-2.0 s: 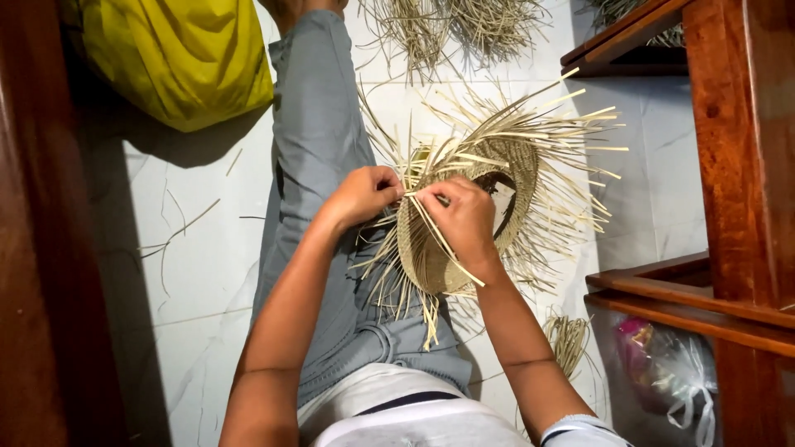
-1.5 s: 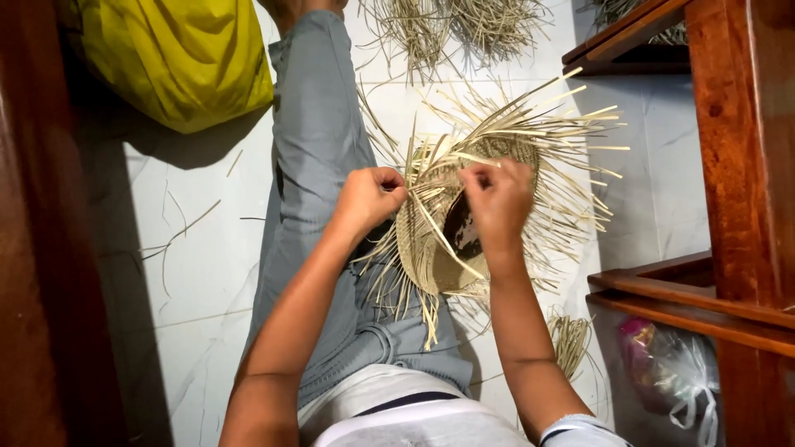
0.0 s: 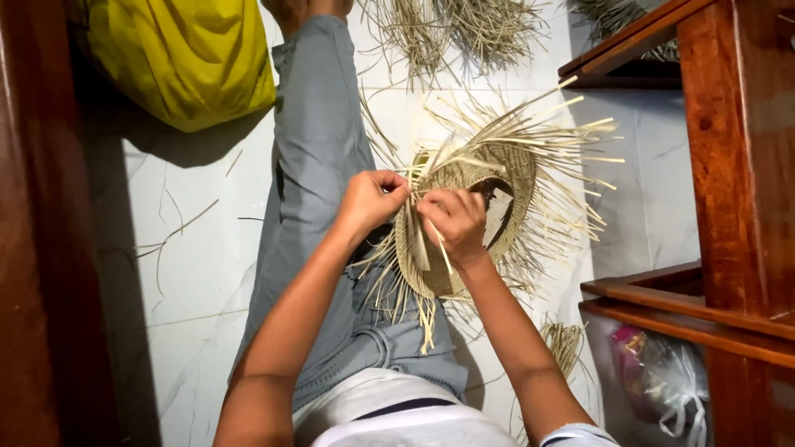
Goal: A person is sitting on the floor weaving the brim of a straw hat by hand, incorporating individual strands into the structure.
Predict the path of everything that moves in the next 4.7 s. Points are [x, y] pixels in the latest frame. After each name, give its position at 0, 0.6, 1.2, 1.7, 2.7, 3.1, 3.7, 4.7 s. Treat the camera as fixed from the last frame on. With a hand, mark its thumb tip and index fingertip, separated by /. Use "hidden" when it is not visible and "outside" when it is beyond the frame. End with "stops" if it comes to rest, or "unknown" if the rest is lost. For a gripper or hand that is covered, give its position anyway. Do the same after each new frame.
partly woven straw hat on a dark mold: [470, 214] [498, 231] [502, 222] [528, 236] [526, 263] [576, 219] [550, 147] [618, 231]
left hand: [404, 195]/[405, 193] [410, 198]/[406, 192] [406, 191]/[404, 190] [408, 196]/[410, 190] [386, 147]/[395, 161] [384, 153]/[395, 168] [392, 159]/[402, 171] [269, 174]/[274, 164]
right hand: [424, 206]/[419, 207] [420, 173]/[420, 171] [423, 215]/[422, 218] [439, 189]/[435, 191] [503, 198]/[498, 196] [438, 234]/[477, 210] [505, 184]/[521, 175] [450, 277]/[464, 258]

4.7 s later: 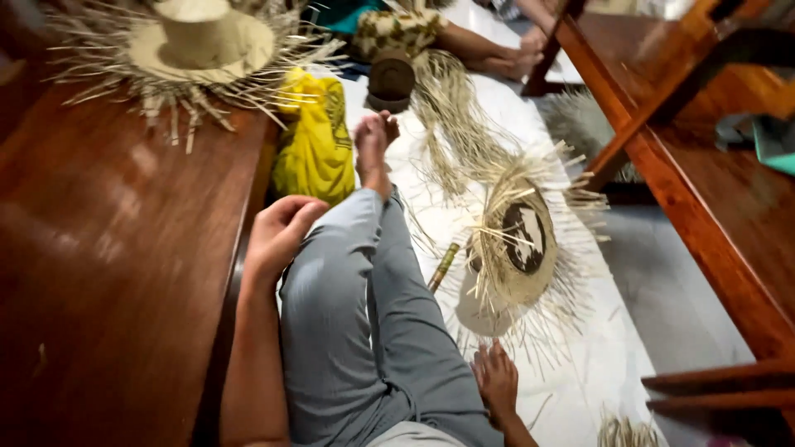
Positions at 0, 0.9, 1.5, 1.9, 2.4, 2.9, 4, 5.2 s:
partly woven straw hat on a dark mold: [515, 238] [506, 255] [501, 244] [503, 250] [490, 267] [497, 247] [480, 246] [477, 241]
left hand: [317, 209]/[320, 210] [396, 245]/[400, 237] [426, 242]/[405, 233] [423, 248]/[419, 233] [408, 220]/[398, 207] [457, 262]/[464, 260] [409, 232]/[396, 210] [412, 227]/[398, 203]
right hand: [473, 366]/[483, 344] [528, 234]/[538, 230] [503, 210]/[510, 209] [505, 231]/[510, 226] [522, 265]/[529, 257] [538, 289]/[544, 284] [488, 282]/[506, 269] [489, 275]/[504, 262]

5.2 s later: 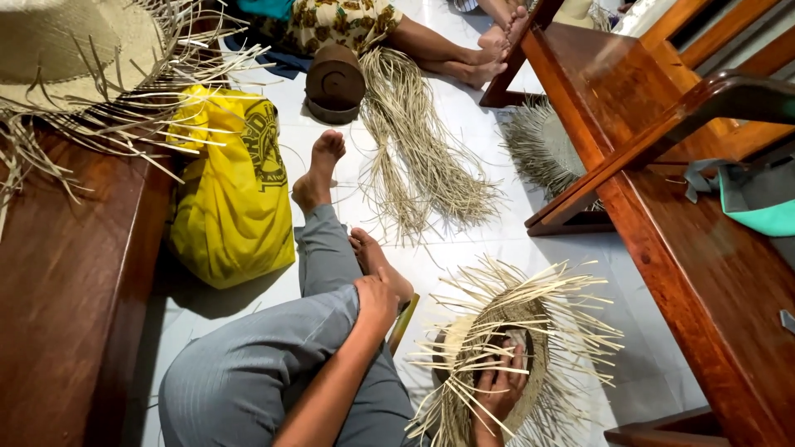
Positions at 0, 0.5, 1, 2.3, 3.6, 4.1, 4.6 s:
partly woven straw hat on a dark mold: [494, 364] [499, 366] [502, 364] [507, 369] [503, 387] [500, 378] [506, 373]
left hand: [394, 294]/[376, 266] [395, 297]/[378, 268] [398, 297]/[383, 269] [405, 305]/[390, 270] [378, 322]/[377, 287] [387, 294]/[381, 311] [374, 325]/[380, 298]
right hand: [490, 362]/[506, 344] [493, 362]/[509, 343] [499, 368]/[510, 353] [502, 371]/[513, 357] [494, 347]/[508, 339] [501, 346]/[511, 338] [505, 348]/[510, 332]

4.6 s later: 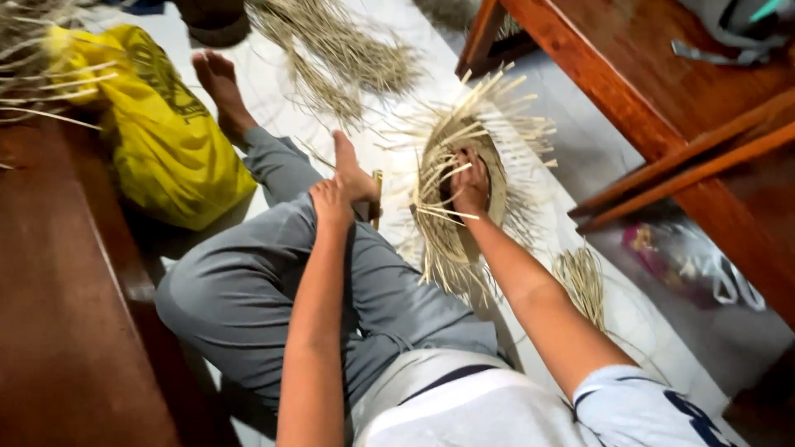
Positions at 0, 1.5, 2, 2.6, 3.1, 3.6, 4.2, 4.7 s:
left hand: [341, 202]/[336, 178] [422, 208]/[403, 213] [401, 219]/[401, 221] [391, 218]/[393, 220] [395, 220]/[395, 222] [397, 218]/[398, 215] [393, 213]/[395, 213] [390, 216]/[391, 215]
right hand: [456, 168]/[454, 151] [441, 186]/[454, 188] [410, 215]/[412, 212] [404, 204]/[409, 198] [435, 173]/[439, 172] [399, 208]/[403, 206] [393, 200]/[398, 196] [403, 211]/[399, 211]

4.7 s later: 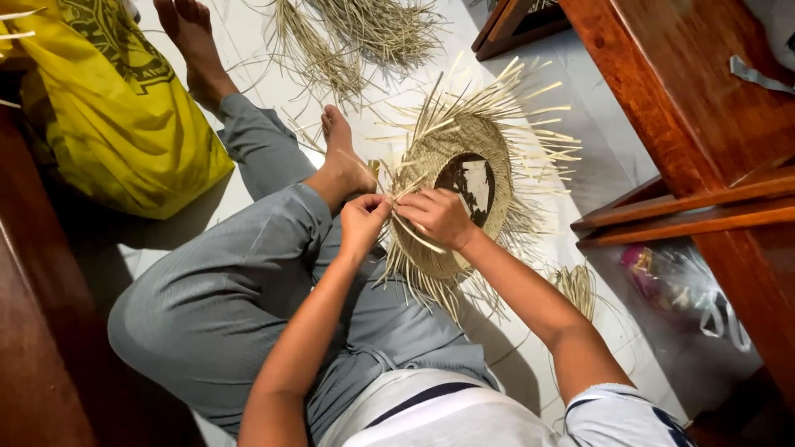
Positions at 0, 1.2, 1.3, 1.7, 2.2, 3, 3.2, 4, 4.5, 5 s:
left hand: [386, 206]/[386, 204] [384, 195]/[384, 198] [365, 172]/[363, 174] [340, 150]/[338, 155] [343, 143]/[336, 148] [379, 204]/[379, 202] [384, 205]/[381, 205] [379, 206]/[379, 207] [384, 209]/[384, 209] [387, 211]/[385, 208]
right hand: [403, 209]/[399, 208] [398, 215]/[396, 217] [392, 216]/[387, 218] [389, 210]/[388, 204] [395, 207]/[393, 202] [389, 221]/[394, 215] [390, 220]/[400, 219] [394, 217]/[398, 214] [411, 194]/[412, 191] [395, 207]/[392, 193]

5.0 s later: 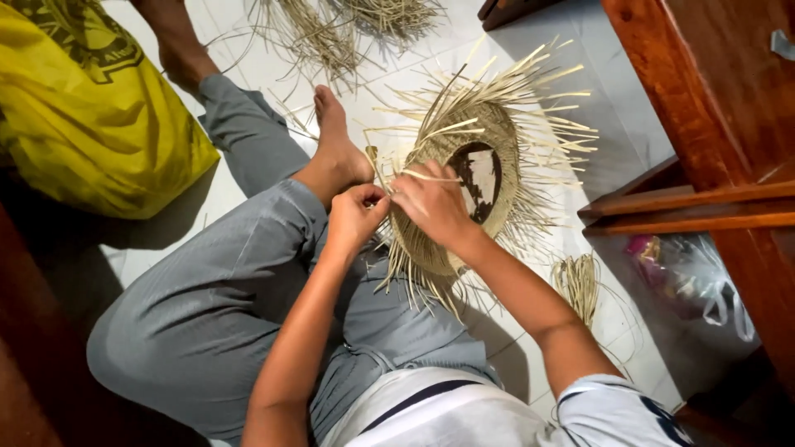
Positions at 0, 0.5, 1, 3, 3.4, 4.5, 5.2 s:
partly woven straw hat on a dark mold: [462, 186] [462, 188] [462, 187] [444, 152] [423, 124] [477, 219] [473, 208]
left hand: [388, 205]/[386, 201] [385, 206]/[386, 202] [384, 203]/[384, 203] [333, 119]/[298, 133] [299, 107]/[300, 114] [369, 142]/[348, 155] [385, 204]/[383, 204]
right hand: [398, 202]/[394, 187] [397, 210]/[393, 208] [385, 188]/[382, 186] unknown

